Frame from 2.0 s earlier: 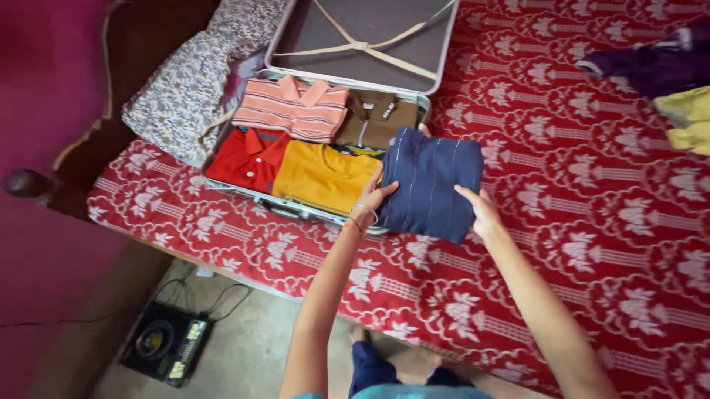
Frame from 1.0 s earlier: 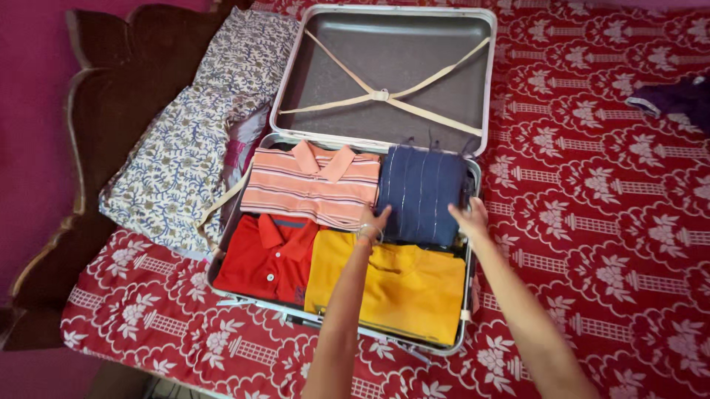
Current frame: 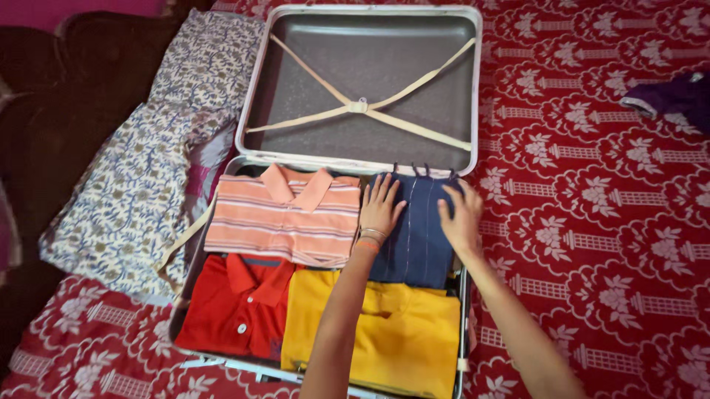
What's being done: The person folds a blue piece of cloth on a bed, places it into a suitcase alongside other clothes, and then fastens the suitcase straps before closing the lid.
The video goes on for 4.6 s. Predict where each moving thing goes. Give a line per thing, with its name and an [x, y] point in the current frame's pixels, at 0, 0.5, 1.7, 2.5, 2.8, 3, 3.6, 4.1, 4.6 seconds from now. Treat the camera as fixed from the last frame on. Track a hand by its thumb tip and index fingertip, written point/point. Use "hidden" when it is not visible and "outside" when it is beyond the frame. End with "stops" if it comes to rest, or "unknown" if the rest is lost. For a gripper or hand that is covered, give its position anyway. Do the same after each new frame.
folded navy blue striped cloth: [417, 227] [410, 238] [408, 229] [406, 234] [407, 235] [405, 236] [409, 233] [402, 234] [402, 234]
cream strap with buckle prong: hidden hidden [499, 279] [499, 279] [499, 279] [499, 279] [499, 279] [490, 327] outside
left hand: [405, 202]/[396, 180] [407, 206]/[391, 190] [391, 210]/[380, 189] [394, 202]/[377, 185] [395, 204]/[377, 186] [394, 204]/[376, 187] [397, 204]/[385, 181] [415, 251]/[403, 225] [422, 299]/[410, 272]
right hand: [444, 201]/[450, 187] [416, 204]/[425, 191] [465, 183]/[464, 175] [423, 206]/[437, 188] [433, 193]/[443, 184] [474, 177]/[474, 175] [455, 202]/[457, 193] [462, 269]/[463, 265] [455, 320]/[458, 315]

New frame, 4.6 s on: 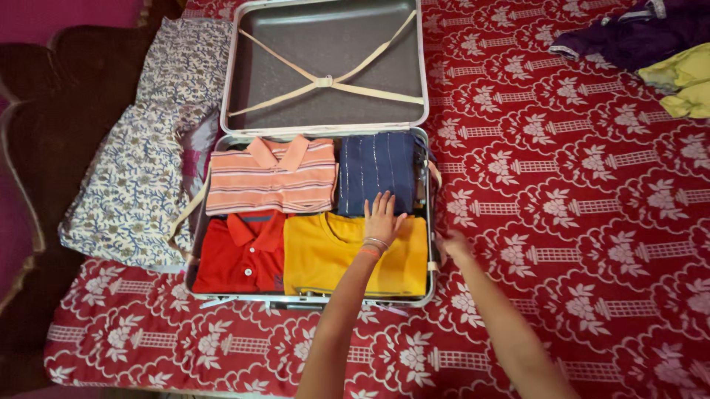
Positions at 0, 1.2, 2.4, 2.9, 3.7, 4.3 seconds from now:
cream strap with buckle prong: [440, 238] [529, 204] [321, 200] [298, 203] [314, 216] [326, 214]
cream strap with buckle socket: [172, 235] [172, 235] [172, 235] [172, 235] [172, 235] [193, 232]
left hand: [405, 215]/[392, 196] [458, 207]/[447, 196] [356, 188]/[353, 187] [327, 193]/[330, 190] [222, 227]/[210, 217] [198, 235]/[190, 226]
right hand: [435, 232]/[437, 230] [484, 201]/[480, 187] [355, 179]/[354, 182] [344, 191]/[342, 201] [336, 206]/[336, 195] [255, 203]/[254, 202]

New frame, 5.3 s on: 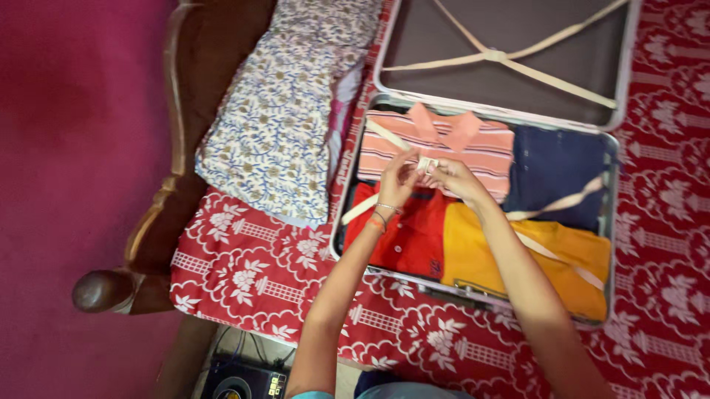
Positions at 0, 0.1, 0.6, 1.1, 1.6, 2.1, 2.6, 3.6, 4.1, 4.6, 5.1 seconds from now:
cream strap with buckle prong: [497, 218] [497, 218] [497, 218] [491, 208] [498, 199] [497, 201] [495, 198] [476, 210] stops
cream strap with buckle socket: [425, 165] [442, 170] [480, 186] [471, 188] [483, 197] [483, 199] [484, 197] [457, 193] stops
left hand: [419, 173]/[417, 152] [433, 172]/[430, 155] [471, 186]/[471, 183] [465, 187]/[465, 187] [478, 196]/[479, 196] [474, 197]/[471, 197] [475, 194]/[475, 194] [479, 191]/[478, 169] [503, 190]/[498, 172] [546, 138]/[541, 111] [560, 129]/[548, 109]
right hand: [429, 170]/[423, 173] [450, 174]/[443, 176] [491, 190]/[487, 188] [485, 216]/[494, 203] [494, 208]/[501, 196] [495, 208]/[502, 193] [498, 201]/[495, 196] [515, 194]/[518, 176] [527, 173]/[530, 170] [577, 125]/[579, 118] [583, 118]/[616, 98]

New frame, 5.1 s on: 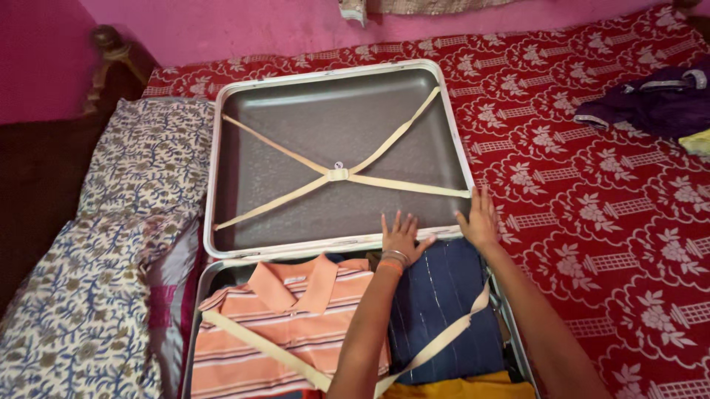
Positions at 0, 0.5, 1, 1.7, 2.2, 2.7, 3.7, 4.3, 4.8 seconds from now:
grey hard-shell suitcase lid: [336, 160] [343, 162] [340, 161] [335, 146] [328, 130] [319, 124] [312, 117] [302, 131] [298, 157]
left hand: [434, 239]/[415, 216] [414, 251]/[412, 242] [414, 254]/[416, 235] [419, 248]/[419, 229] [474, 137]/[450, 122] [483, 103]/[470, 95] [505, 120]/[486, 114] [503, 196]/[506, 162] [432, 133]/[441, 65]
right hand: [456, 214]/[477, 186] [463, 194]/[469, 199] [464, 177]/[471, 177] [462, 178]/[469, 172] [465, 170]/[473, 166] [468, 168]/[475, 163] [520, 128]/[529, 110] [569, 26]/outside [585, 70]/[584, 37]

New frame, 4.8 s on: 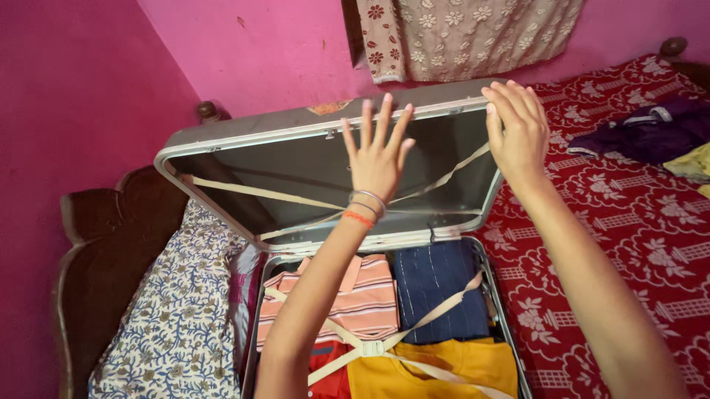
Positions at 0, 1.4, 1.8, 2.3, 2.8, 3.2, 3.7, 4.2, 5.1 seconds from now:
grey hard-shell suitcase lid: [338, 172] [330, 188] [334, 195] [349, 209] [341, 236] [346, 295] [333, 336] [332, 364] [348, 384]
left hand: [414, 145]/[411, 108] [398, 193]/[411, 156] [406, 208]/[418, 171] [363, 208]/[343, 166] [340, 254]/[313, 209] [345, 325]/[326, 270] [332, 391]/[325, 328] outside/[310, 360] outside/[235, 370]
right hand: [492, 107]/[488, 91] [451, 151]/[451, 131] [429, 179]/[422, 151] [441, 202]/[433, 173] [401, 256]/[413, 206] [341, 340]/[327, 275] outside/[321, 332] outside/[320, 373] outside

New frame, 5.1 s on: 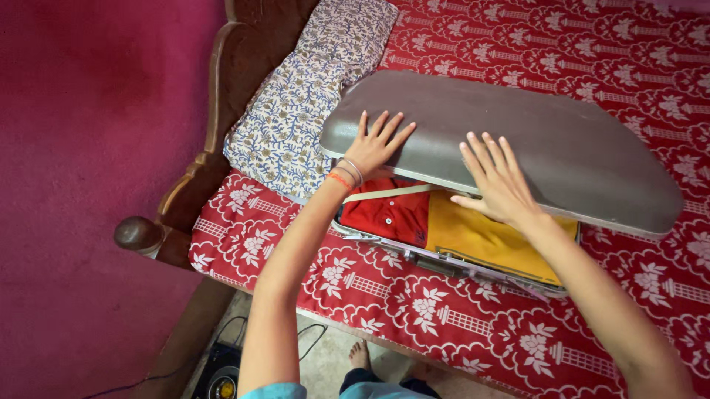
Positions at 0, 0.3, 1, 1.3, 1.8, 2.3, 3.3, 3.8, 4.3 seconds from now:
grey hard-shell suitcase lid: [497, 146] [490, 149] [466, 166] [461, 172] [457, 173] [459, 171] [463, 174] stops
left hand: [390, 168]/[413, 122] [385, 191]/[409, 137] [380, 230]/[399, 182] [382, 233]/[398, 195] [379, 238]/[396, 201] [379, 237]/[395, 204] [379, 225]/[394, 208] [380, 229]/[395, 210] [386, 237]/[393, 217]
right hand: [453, 200]/[465, 144] [446, 206]/[447, 154] [433, 242]/[427, 201] [434, 251]/[425, 215] [430, 251]/[421, 219] [430, 250]/[421, 222] [427, 252]/[419, 227] [412, 247]/[415, 214] [381, 240]/[382, 199]

